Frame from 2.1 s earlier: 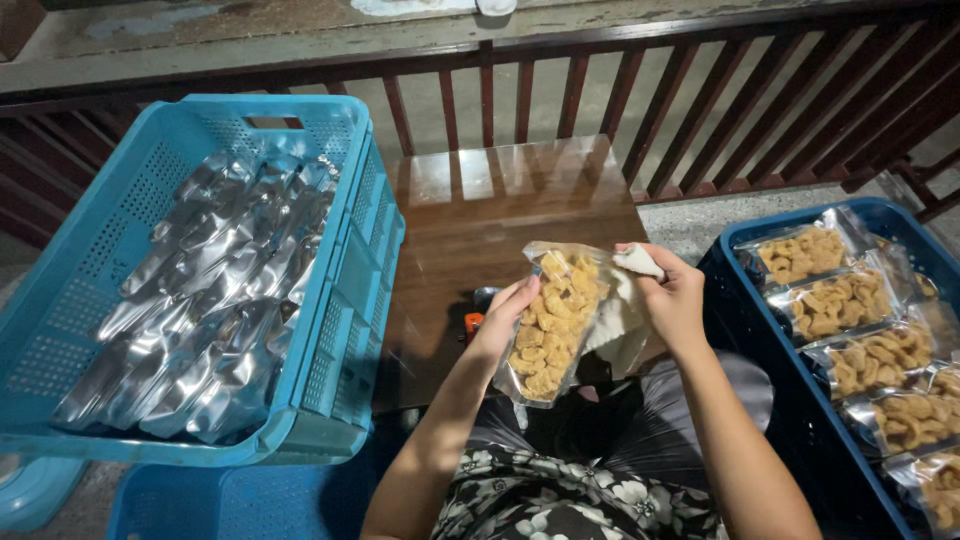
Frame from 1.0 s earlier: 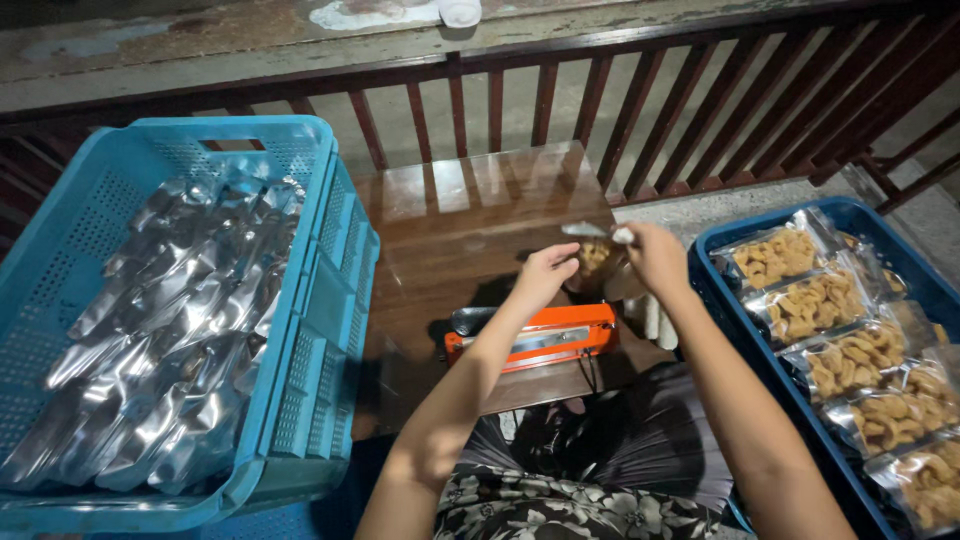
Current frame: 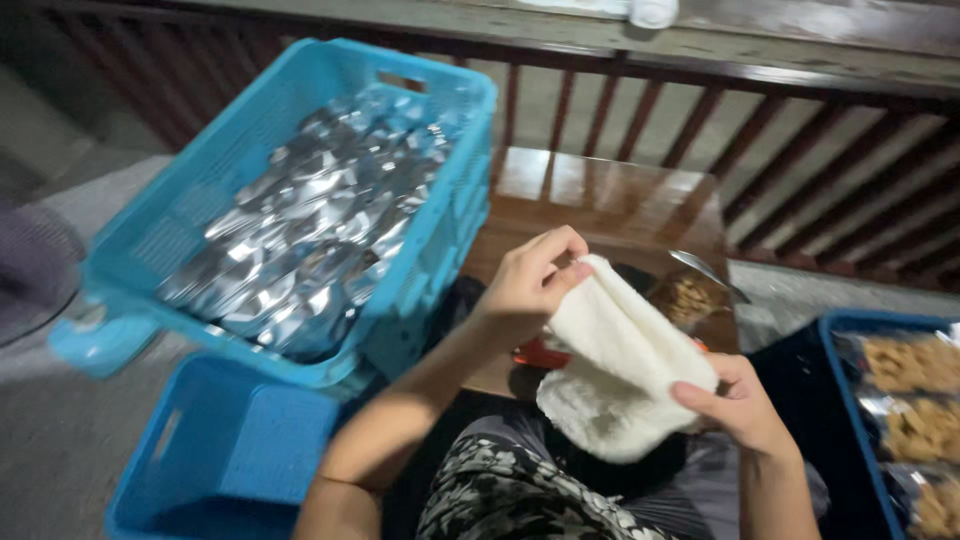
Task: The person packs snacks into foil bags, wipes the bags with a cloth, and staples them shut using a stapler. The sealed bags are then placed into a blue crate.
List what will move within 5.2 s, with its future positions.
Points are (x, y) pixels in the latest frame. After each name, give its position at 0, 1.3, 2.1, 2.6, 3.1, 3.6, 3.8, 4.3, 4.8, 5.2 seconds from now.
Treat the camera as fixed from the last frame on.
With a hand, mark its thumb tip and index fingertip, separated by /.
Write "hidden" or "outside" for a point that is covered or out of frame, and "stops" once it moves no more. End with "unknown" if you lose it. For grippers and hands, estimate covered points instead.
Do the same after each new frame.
white cloth: (618, 363) (580, 369) (656, 423) (665, 375) (645, 389) (660, 416) (659, 419) (670, 405) (705, 378) (661, 366)
clear-front foil snack bag: hidden (410, 242) (589, 431) (583, 431) (593, 435) (596, 441) (592, 436) (596, 415) (606, 409) (597, 407)
left hand: (587, 265)/(580, 259) (408, 217)/(410, 229) (631, 330)/(601, 311) (603, 346)/(603, 338) (603, 346)/(614, 345) (617, 351)/(623, 345) (616, 342)/(623, 341) (617, 314)/(629, 321) (638, 322)/(639, 323) (634, 306)/(629, 313)
right hand: (675, 391)/(660, 373) (568, 347)/(575, 283) (649, 379)/(649, 351) (655, 375)/(663, 341) (628, 371)/(630, 357) (658, 396)/(651, 366) (671, 390)/(670, 364) (683, 369)/(683, 349) (705, 354)/(696, 315) (651, 344)/(668, 333)

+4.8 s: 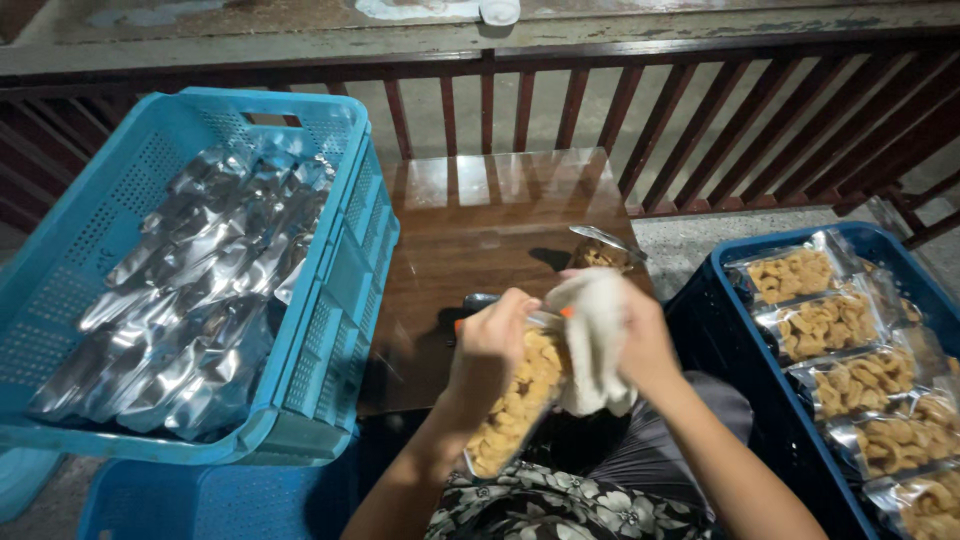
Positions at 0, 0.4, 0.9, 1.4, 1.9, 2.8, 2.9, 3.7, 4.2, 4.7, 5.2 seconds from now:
white cloth: (595, 339) (559, 339) (581, 348) (569, 344) (518, 368) (499, 331) (499, 327) (542, 370) (521, 342) (537, 377) (631, 341)
clear-front foil snack bag: (518, 395) (508, 395) (509, 389) (520, 349) (506, 278) (478, 263) (480, 271) (498, 263) (500, 278) (524, 269) (566, 259)
left hand: (525, 305)/(526, 306) (514, 292)/(512, 300) (507, 273)/(509, 284) (473, 243)/(481, 244) (502, 298)/(489, 265) (498, 303)/(511, 291) (507, 306)/(516, 295) (450, 264)/(467, 252) (479, 291)/(509, 270) (510, 250)/(506, 224) (577, 242)/(599, 227)
right hand: (590, 318)/(575, 284) (546, 321)/(558, 307) (570, 321)/(570, 309) (561, 339)/(543, 321) (513, 409)/(531, 336) (507, 320)/(522, 269) (508, 301)/(519, 253) (570, 340)/(570, 307) (518, 324)/(534, 279) (537, 345)/(568, 307) (623, 272)/(631, 239)

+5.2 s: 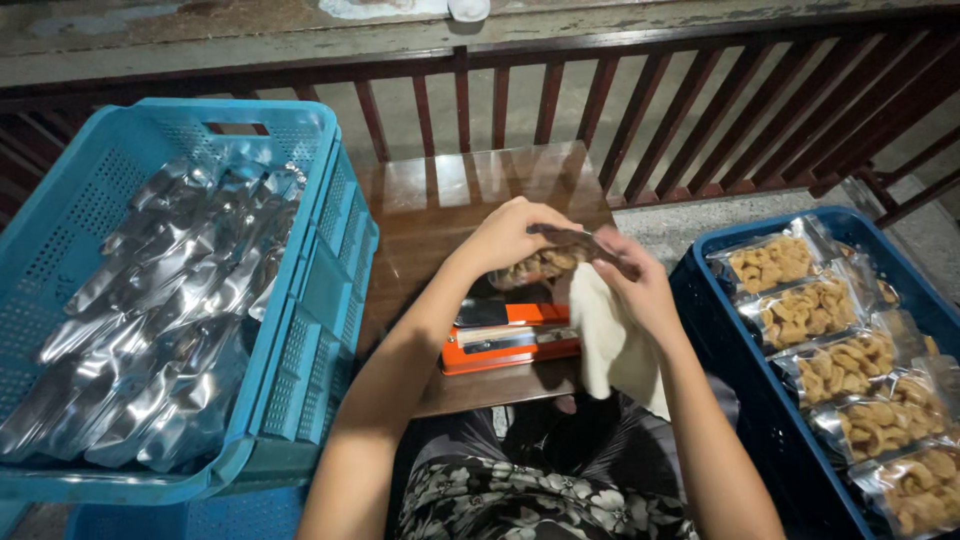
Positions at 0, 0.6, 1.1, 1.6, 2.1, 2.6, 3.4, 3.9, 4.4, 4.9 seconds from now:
white cloth: (612, 337) (574, 327) (549, 338) (489, 362) (428, 395) (484, 349) (497, 384) (588, 384) (600, 375) (614, 375)
clear-front foil snack bag: (543, 258) (531, 254) (521, 259) stops
clear-front foil snack bag: hidden hidden hidden hidden hidden (271, 277) (194, 284) (505, 357) (536, 411) (532, 440)
left hand: (552, 240)/(574, 225) (517, 240)/(525, 221) (549, 298)/(546, 287) (441, 305)/(467, 276) (272, 311)/(318, 276) (269, 299)/(238, 285) (260, 370)/(255, 379) (546, 377)/(532, 378) (533, 362)/(493, 322) (524, 344)/(516, 370)
right hand: (600, 268)/(607, 234) (569, 253)/(572, 237) (580, 275)/(581, 247) (509, 341)/(490, 327) (493, 322)/(484, 327) (516, 285)/(467, 280) (549, 365)/(544, 342) (545, 401)/(586, 387) (613, 359)/(611, 346) (621, 378)/(612, 369)

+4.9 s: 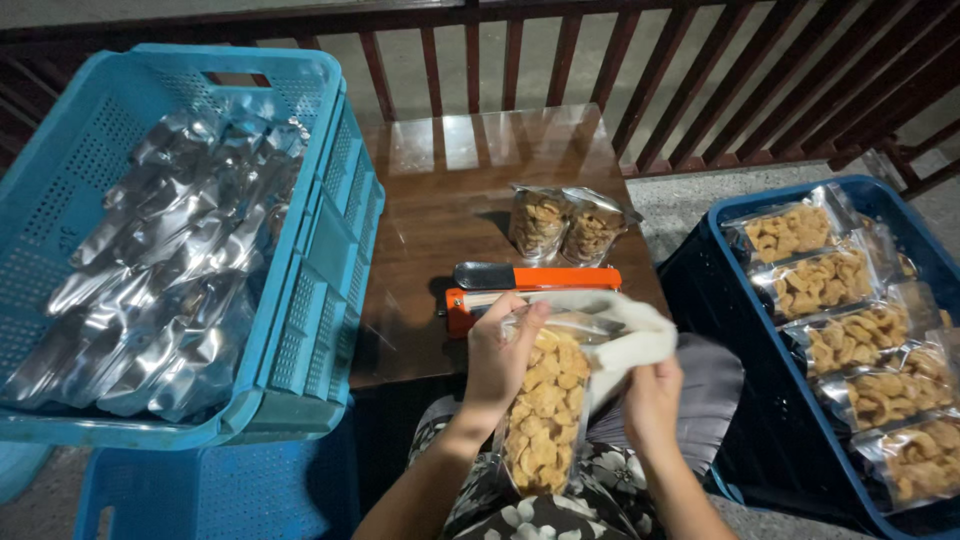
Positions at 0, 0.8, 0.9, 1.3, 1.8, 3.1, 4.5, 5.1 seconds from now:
white cloth: (630, 342) (580, 349) (576, 350) (595, 350) (604, 351) (615, 370) (596, 351) (578, 338)
clear-front foil snack bag: (546, 402) (570, 424) (568, 425) (562, 420) (569, 420) (543, 403) (575, 260) (547, 264)
left hand: (545, 305)/(534, 331) (554, 322)/(572, 328) (556, 326)/(571, 332) (548, 323)/(573, 314) (557, 329)/(579, 322) (551, 310)/(552, 319) (535, 284)/(574, 284) (531, 294)/(553, 285)
right hand: (638, 345)/(628, 336) (592, 366)/(580, 340) (584, 365)/(577, 334) (598, 366)/(607, 333) (608, 362)/(615, 330) (638, 367)/(626, 328) (560, 404)/(564, 341) (552, 338)/(603, 298)

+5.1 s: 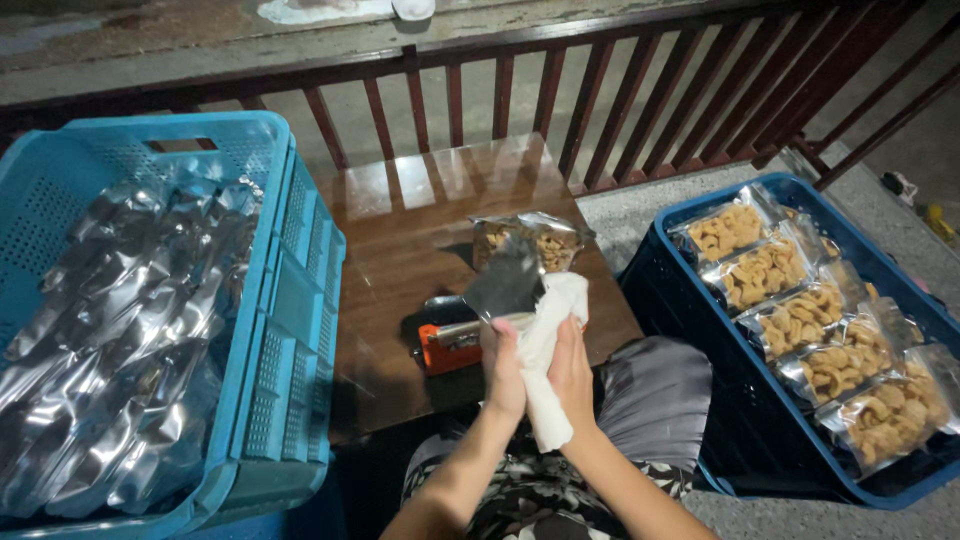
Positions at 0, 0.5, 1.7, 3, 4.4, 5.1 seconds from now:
white cloth: (549, 354) (565, 321) (569, 315) (682, 372) (518, 376) (484, 337)
clear-front foil snack bag: (510, 288) (527, 287) (515, 296) (473, 263) (462, 258) (462, 258)
clear-front foil snack bag: hidden hidden hidden hidden (231, 245) (151, 205)
left hand: (498, 318)/(519, 307) (535, 335)/(541, 293) (525, 319)/(528, 279) (451, 242)/(458, 228) (255, 275)/(244, 287) (250, 272)/(226, 272)
right hand: (525, 357)/(566, 312) (552, 328)/(577, 280) (529, 346)/(549, 314) (732, 367)/(726, 343) (549, 327)/(508, 322) (546, 319)/(500, 296)

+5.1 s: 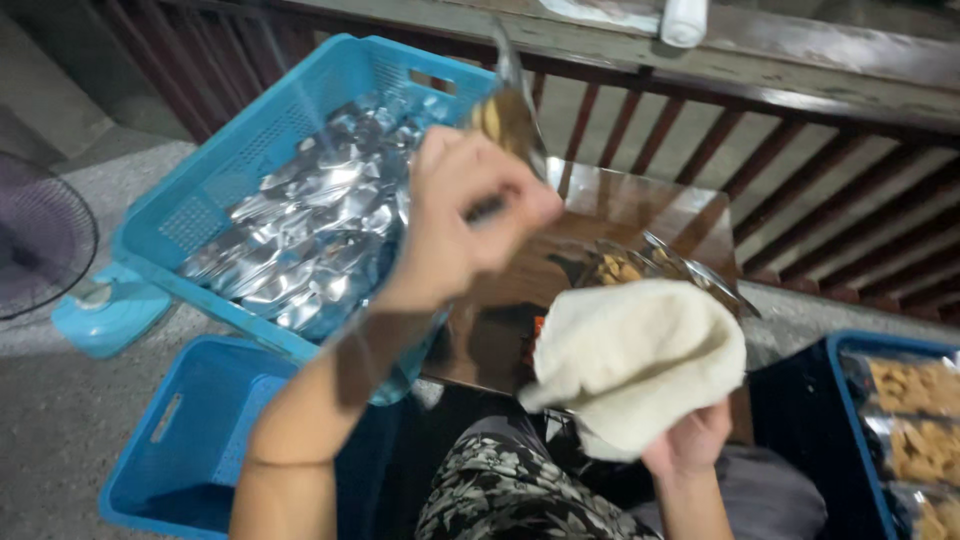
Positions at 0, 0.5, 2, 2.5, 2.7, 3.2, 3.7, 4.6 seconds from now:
white cloth: (638, 360) (691, 446) (769, 414) (747, 395) (703, 358) (750, 392) (714, 392) (716, 428)
clear-front foil snack bag: (506, 127) (627, 457) (644, 468) (648, 464) (644, 465) (651, 464) (641, 464) (623, 430)
left hand: (538, 209)/(523, 201) (709, 396)/(709, 364) (704, 384)/(704, 381) (680, 365)/(690, 371) (674, 361)/(675, 376) (682, 362)/(678, 371) (673, 368)/(675, 374) (646, 339)/(656, 346)
right hand: (716, 376)/(671, 332) (722, 419)/(728, 403) (722, 464)/(747, 417) (702, 413)/(706, 378) (694, 407)/(687, 375) (712, 425)/(724, 394) (712, 419)/(725, 399) (723, 415)/(725, 379)

